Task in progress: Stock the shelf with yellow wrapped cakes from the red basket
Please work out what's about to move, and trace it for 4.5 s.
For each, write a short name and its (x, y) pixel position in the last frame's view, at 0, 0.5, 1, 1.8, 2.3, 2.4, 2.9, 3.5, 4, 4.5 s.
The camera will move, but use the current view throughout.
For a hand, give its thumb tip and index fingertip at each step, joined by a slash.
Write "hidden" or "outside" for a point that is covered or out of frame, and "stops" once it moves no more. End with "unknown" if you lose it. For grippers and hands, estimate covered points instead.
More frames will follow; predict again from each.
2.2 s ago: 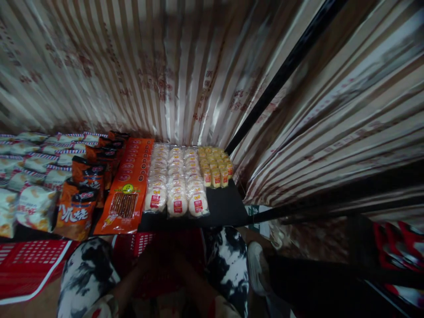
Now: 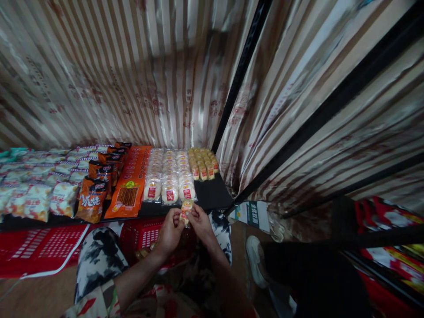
yellow wrapped cake: (186, 212) (204, 197) (213, 190) (220, 181) (222, 174) (222, 173) (220, 170) stops
left hand: (185, 219)/(183, 214) (199, 207)/(202, 199) (210, 193)/(212, 194) (217, 186)/(217, 183) (215, 183)/(216, 176) stops
right hand: (186, 212)/(187, 204) (205, 199)/(207, 192) (214, 194)/(217, 187) (219, 187)/(224, 179) (221, 180)/(226, 173) (220, 179)/(226, 172) (219, 176)/(222, 171) (217, 174)/(218, 168) (217, 178)/(219, 169) (217, 179)/(217, 171)

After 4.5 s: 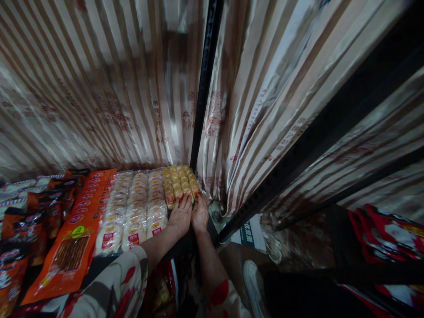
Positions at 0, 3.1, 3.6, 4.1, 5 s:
yellow wrapped cake: hidden hidden hidden (114, 308) (141, 288)
left hand: (190, 215)/(193, 202) (124, 312)/(131, 306) (116, 308)/(120, 308) outside/(122, 292) (144, 297)/(140, 286)
right hand: (196, 204)/(196, 192) (129, 317)/(121, 315) (116, 310)/(121, 303) (116, 309)/(124, 299) (135, 269)/(145, 244)

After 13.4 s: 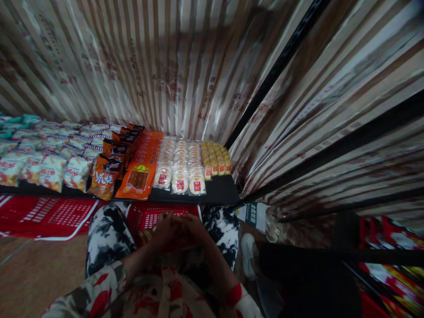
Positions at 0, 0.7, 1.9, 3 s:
yellow wrapped cake: hidden (196, 215) (216, 184) (220, 169)
left hand: (176, 224)/(173, 212) (192, 218)/(191, 212) (216, 186)/(218, 181) (219, 178)/(216, 174)
right hand: (179, 219)/(179, 219) (200, 203)/(197, 206) (217, 195)/(216, 186) (218, 173)/(221, 171)

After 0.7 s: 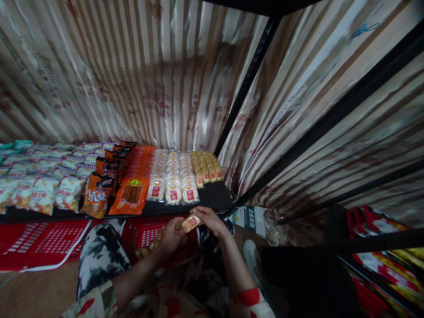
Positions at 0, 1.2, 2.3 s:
yellow wrapped cake: (190, 223) (208, 190) (211, 176)
left hand: (187, 227)/(186, 221) (208, 192)/(210, 188) (211, 184)/(208, 181)
right hand: (193, 210)/(191, 214) (210, 201)/(209, 192) (209, 180)/(212, 177)

